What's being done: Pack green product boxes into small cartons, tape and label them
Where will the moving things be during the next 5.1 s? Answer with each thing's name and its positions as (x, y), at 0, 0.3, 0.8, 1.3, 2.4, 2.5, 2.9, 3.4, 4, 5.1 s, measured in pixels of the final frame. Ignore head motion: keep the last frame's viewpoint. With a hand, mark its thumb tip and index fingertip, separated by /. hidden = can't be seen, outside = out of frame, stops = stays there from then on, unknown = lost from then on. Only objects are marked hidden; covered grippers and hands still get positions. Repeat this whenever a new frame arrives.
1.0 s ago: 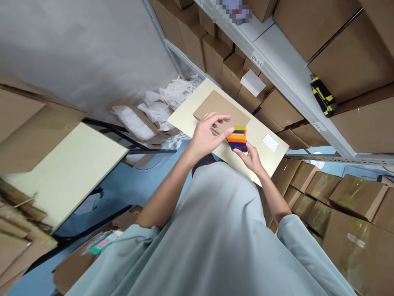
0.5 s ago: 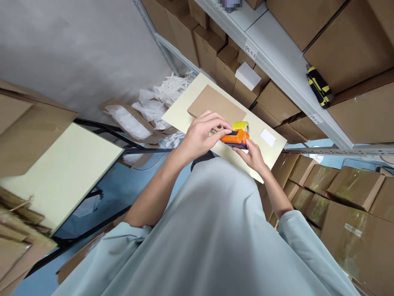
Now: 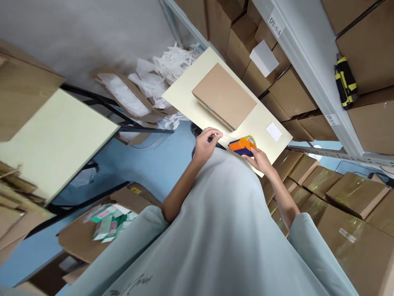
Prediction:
orange and blue tape dispenser: (243, 146) (244, 144) (243, 137) (246, 141) (259, 140) (259, 130) (259, 118) (258, 128) (257, 139) (219, 136)
small brown carton: (224, 97) (224, 97) (224, 97) (225, 94) (221, 100) (221, 100) (223, 100) (214, 102) stops
left hand: (222, 133)/(222, 136) (221, 133)/(220, 132) (223, 122)/(221, 122) (236, 114)/(231, 115) (223, 115)/(217, 112) (223, 115)/(217, 112) (224, 115)/(217, 112) (200, 90)/(195, 81) (204, 90)/(197, 81) (232, 122)/(231, 112)
right hand: (241, 155)/(245, 155) (242, 151)/(247, 150) (241, 143)/(245, 141) (241, 146)/(243, 147) (258, 142)/(255, 146) (260, 130)/(255, 138) (258, 117)/(257, 128) unknown

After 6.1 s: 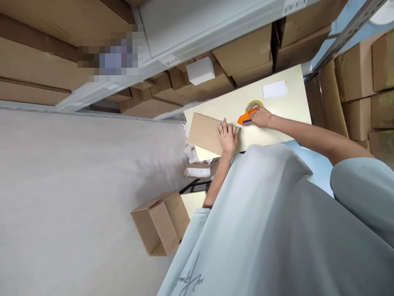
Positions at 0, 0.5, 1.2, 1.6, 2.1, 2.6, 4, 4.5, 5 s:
orange and blue tape dispenser: (249, 114) (248, 116) (245, 119) (232, 91) (185, 3) hidden outside stops
small brown carton: (209, 133) (209, 135) (209, 135) (202, 138) (210, 142) (211, 133) (197, 130) (210, 136) (211, 137)
left hand: (235, 134)/(233, 125) (234, 134)/(233, 125) (234, 137)/(234, 127) (234, 121)/(219, 103) (221, 66)/(196, 20) (237, 137)/(227, 129) (177, 119)/(188, 126) (200, 136)/(204, 136) (205, 134)/(209, 137)
right hand: (254, 121)/(252, 118) (250, 125)/(249, 122) (249, 124)/(250, 121) (237, 96)/(237, 88) (194, 8)/outside (243, 123)/(243, 117) (232, 126)/(229, 126) (239, 129)/(240, 132) (233, 131)/(238, 135)

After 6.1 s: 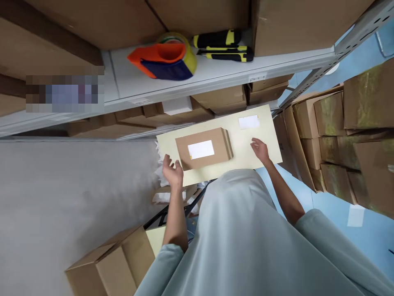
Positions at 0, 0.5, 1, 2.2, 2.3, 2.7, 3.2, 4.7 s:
white label with yellow corner: (249, 122) (247, 121) (247, 122) (262, 115) (262, 116) (280, 106) (235, 129) (142, 182)
right hand: (250, 144)/(249, 139) (258, 125)/(257, 122) (256, 124)/(254, 121) (263, 110)/(263, 114) (266, 110)/(266, 116) (283, 111)/(278, 110) (234, 150)/(231, 142) (146, 195)/(156, 176)

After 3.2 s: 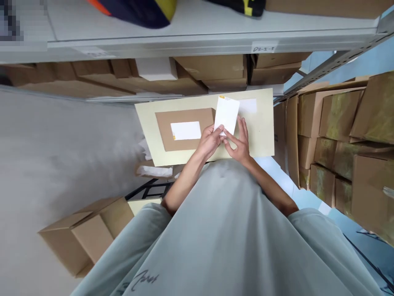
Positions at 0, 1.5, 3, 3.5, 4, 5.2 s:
white label with yellow corner: (227, 116) (97, 167) (105, 170) (127, 179) (126, 161) (182, 155)
left hand: (226, 125)/(226, 128) (89, 179)/(105, 173) (106, 148)/(105, 150) unknown
right hand: (223, 139)/(221, 130) (107, 180)/(124, 157) (119, 176)/(129, 177) (135, 183)/(146, 185) (143, 178)/(151, 174) (195, 149)/(196, 148)

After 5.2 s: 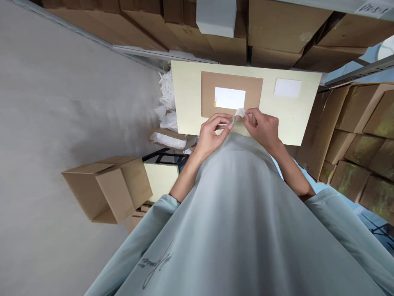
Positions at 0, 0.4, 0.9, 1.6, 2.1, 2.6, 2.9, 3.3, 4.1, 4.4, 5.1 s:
white label with yellow corner: (238, 116) (234, 123) (220, 122) (226, 105) (230, 99) stops
left hand: (233, 126)/(231, 127) (231, 128)/(228, 128) (214, 116)/(207, 108) (212, 102)/(207, 103) (217, 96)/(213, 97) (216, 95)/(213, 97) (217, 95)/(214, 97) (216, 96)/(214, 98) (216, 96)/(214, 99) (216, 97)/(213, 99) (220, 105)/(213, 100)
right hand: (247, 115)/(245, 115) (248, 121)/(245, 119) (237, 129)/(236, 131) (240, 106)/(242, 110) (242, 101)/(244, 104) (244, 101)/(245, 104) (244, 102)/(245, 104) (244, 101)/(245, 104) (244, 102)/(244, 105) (242, 103)/(244, 105) (240, 106)/(243, 104)

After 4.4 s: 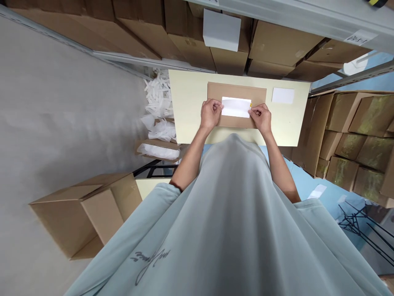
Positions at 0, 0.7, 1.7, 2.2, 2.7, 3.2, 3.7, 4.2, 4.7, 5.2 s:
left hand: (222, 105)/(220, 108) (227, 113)/(221, 109) (233, 112)/(222, 107) (234, 106)/(221, 105) (231, 102)/(221, 105) (228, 98)/(220, 102) (241, 111)/(240, 100) (242, 112)/(237, 95) (235, 112)/(234, 97) (232, 116)/(231, 101)
right hand: (248, 110)/(249, 112) (245, 114)/(248, 111) (243, 110)/(248, 107) (245, 105)/(250, 106) (246, 102)/(250, 105) (248, 98)/(250, 104) (240, 108)/(241, 98) (239, 108)/(243, 95) (241, 111)/(244, 98) (242, 114)/(244, 102)

